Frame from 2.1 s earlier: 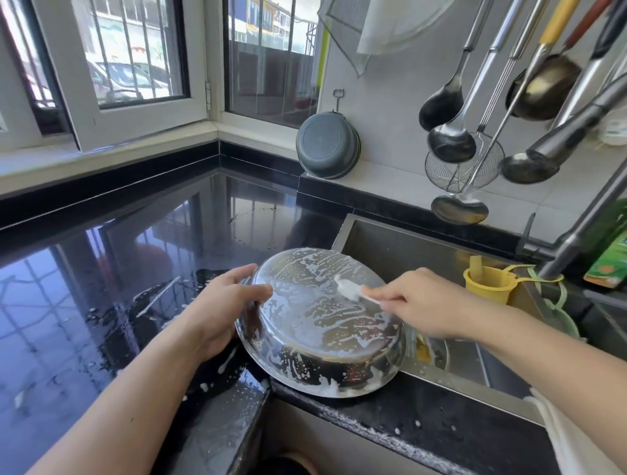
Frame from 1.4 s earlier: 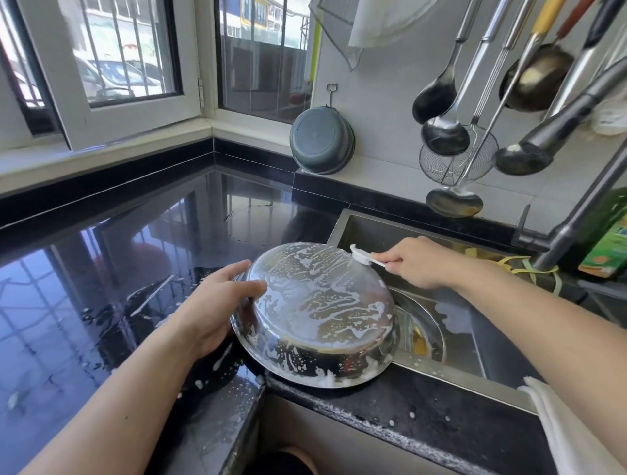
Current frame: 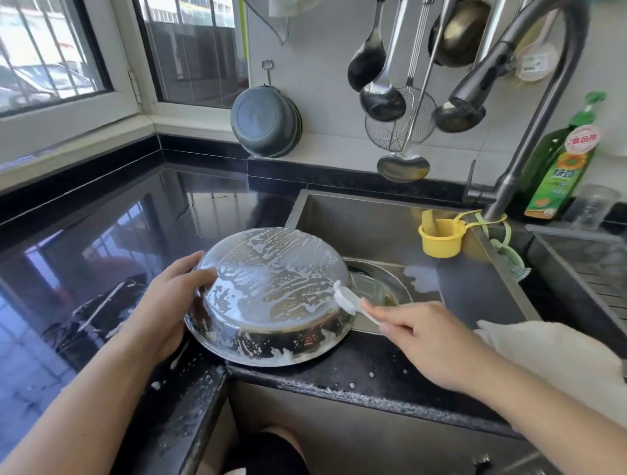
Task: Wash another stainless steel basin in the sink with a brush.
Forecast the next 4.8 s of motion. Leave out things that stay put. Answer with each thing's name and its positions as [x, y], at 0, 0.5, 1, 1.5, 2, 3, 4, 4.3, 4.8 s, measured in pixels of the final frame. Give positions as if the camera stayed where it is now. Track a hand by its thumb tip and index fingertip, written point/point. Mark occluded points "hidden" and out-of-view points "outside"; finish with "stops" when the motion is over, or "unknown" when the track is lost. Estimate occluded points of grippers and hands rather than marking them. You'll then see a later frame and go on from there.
round stainless steel basin: [270, 291] [269, 294] [260, 290] [275, 306] [264, 324] [266, 302] [274, 296] [275, 292] [270, 290]
small white scrubbing brush: [357, 306] [352, 268] [363, 293] [345, 256] [360, 339] [318, 349] [295, 366] [256, 364] [268, 330]
left hand: [216, 276]/[217, 256] [214, 275]/[217, 260] [208, 254]/[198, 247] [293, 265]/[276, 238] [283, 289]/[286, 258] [283, 267]/[271, 242] [296, 266]/[265, 240] [293, 271]/[261, 243] [277, 276]/[260, 243]
right hand: [379, 321]/[353, 300] [372, 274]/[348, 260] [385, 299]/[357, 283] [367, 259]/[337, 249] [377, 364]/[358, 318] [317, 409]/[329, 342] [324, 356]/[322, 352] [286, 364]/[284, 358] [299, 316]/[294, 311]

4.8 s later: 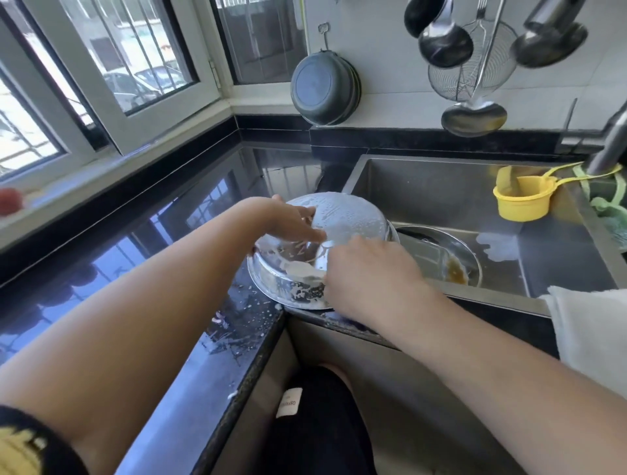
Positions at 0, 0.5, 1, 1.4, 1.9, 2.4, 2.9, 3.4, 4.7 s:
round stainless steel basin: [321, 247] [317, 249] [329, 252] [305, 271] [312, 284] [324, 289] [322, 270] [308, 148] [310, 247]
small white scrubbing brush: [312, 274] [340, 251] [405, 204] [404, 273] [380, 230] [391, 231] [458, 232] [462, 229] [287, 208]
left hand: [326, 233]/[314, 206] [304, 239]/[305, 216] [322, 237]/[306, 217] [297, 237]/[302, 225] [328, 248]/[332, 219] [346, 249]/[344, 230] [332, 303]/[348, 265] [261, 136]/[272, 92] [229, 242]/[243, 247]
right hand: [337, 264]/[336, 261] [352, 251]/[363, 254] [417, 217]/[419, 238] [417, 279]/[439, 304] [394, 232]/[405, 250] [408, 240]/[413, 264] [457, 231]/[450, 253] [461, 230]/[452, 250] [309, 213]/[287, 222]

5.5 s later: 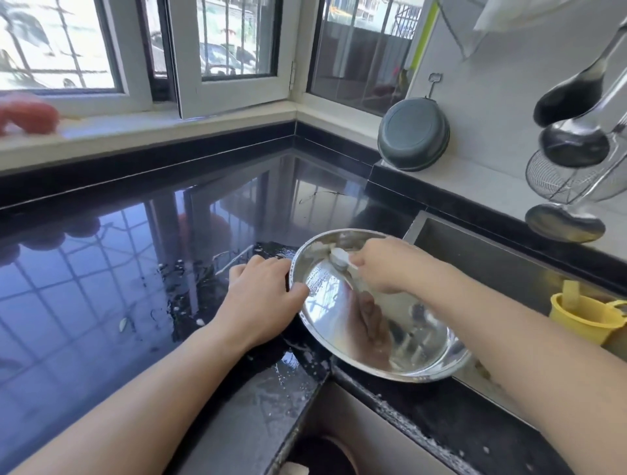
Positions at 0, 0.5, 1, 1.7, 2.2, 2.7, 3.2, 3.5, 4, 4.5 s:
small white scrubbing brush: [345, 260] [362, 258] [361, 259] [341, 335] [333, 324] [362, 341] [368, 341] [372, 335] [364, 321] [373, 294]
right hand: [362, 269]/[349, 264] [382, 263]/[377, 260] [378, 266]/[371, 262] [355, 341]/[349, 349] [352, 326]/[339, 328] [382, 342]/[391, 346] [391, 341]/[407, 343] [393, 336]/[422, 339] [373, 316]/[408, 334] [385, 297]/[409, 308]

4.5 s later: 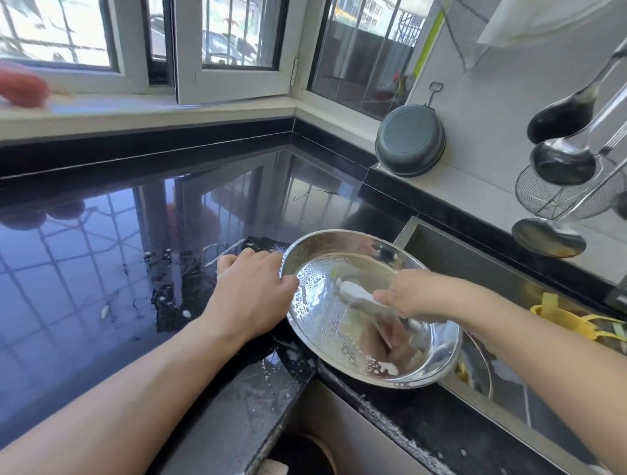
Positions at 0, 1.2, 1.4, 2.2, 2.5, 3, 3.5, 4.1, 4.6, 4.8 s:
small white scrubbing brush: [363, 295] [317, 291] [330, 264] [384, 265] [355, 264] [339, 276] [350, 273] [369, 275] [357, 285] [343, 318]
right hand: [375, 298]/[397, 311] [346, 279]/[345, 288] [345, 264]/[367, 286] [403, 265]/[414, 284] [369, 271]/[374, 285] [365, 279]/[377, 299] [370, 283]/[380, 303] [389, 308]/[391, 304] [376, 302]/[386, 316] [375, 330]/[387, 355]

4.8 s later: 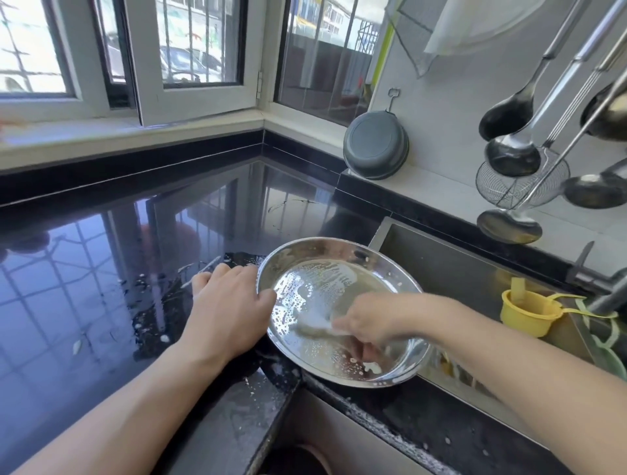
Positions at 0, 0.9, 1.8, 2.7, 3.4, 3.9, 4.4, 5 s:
round stainless steel basin: [344, 310] [344, 310] [316, 296] [310, 308] [303, 308] [306, 307] stops
small white scrubbing brush: [324, 324] [350, 330] [379, 279] [374, 299] [349, 310] [383, 327] [369, 287] [358, 281]
left hand: [262, 285]/[254, 298] [259, 287]/[253, 300] [365, 358]/[348, 355] [339, 389]/[321, 373] [332, 384]/[341, 355] [328, 381]/[342, 356] [329, 380]/[341, 361] [331, 379]/[346, 360]
right hand: [356, 332]/[369, 356] [367, 322]/[400, 337] [399, 285]/[425, 308] [407, 305]/[379, 290] [389, 322]/[376, 325] [428, 328]/[427, 337] [394, 302]/[390, 308] [388, 293]/[380, 296]

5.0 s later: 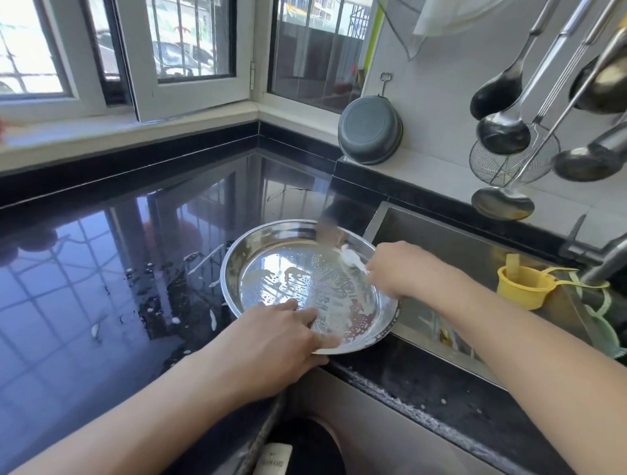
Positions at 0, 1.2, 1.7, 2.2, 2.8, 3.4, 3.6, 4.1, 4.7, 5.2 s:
small white scrubbing brush: [356, 261] [337, 246] [312, 258] [336, 264] [328, 258] [327, 249] [292, 268] [294, 285] [290, 248] [315, 244]
right hand: [385, 270]/[377, 274] [363, 248]/[352, 250] [349, 255]/[328, 259] [362, 273]/[353, 277] [357, 264]/[357, 273] [340, 259]/[342, 259] [323, 269]/[313, 266] [310, 282]/[330, 296] [315, 264]/[313, 261] [333, 251]/[336, 253]

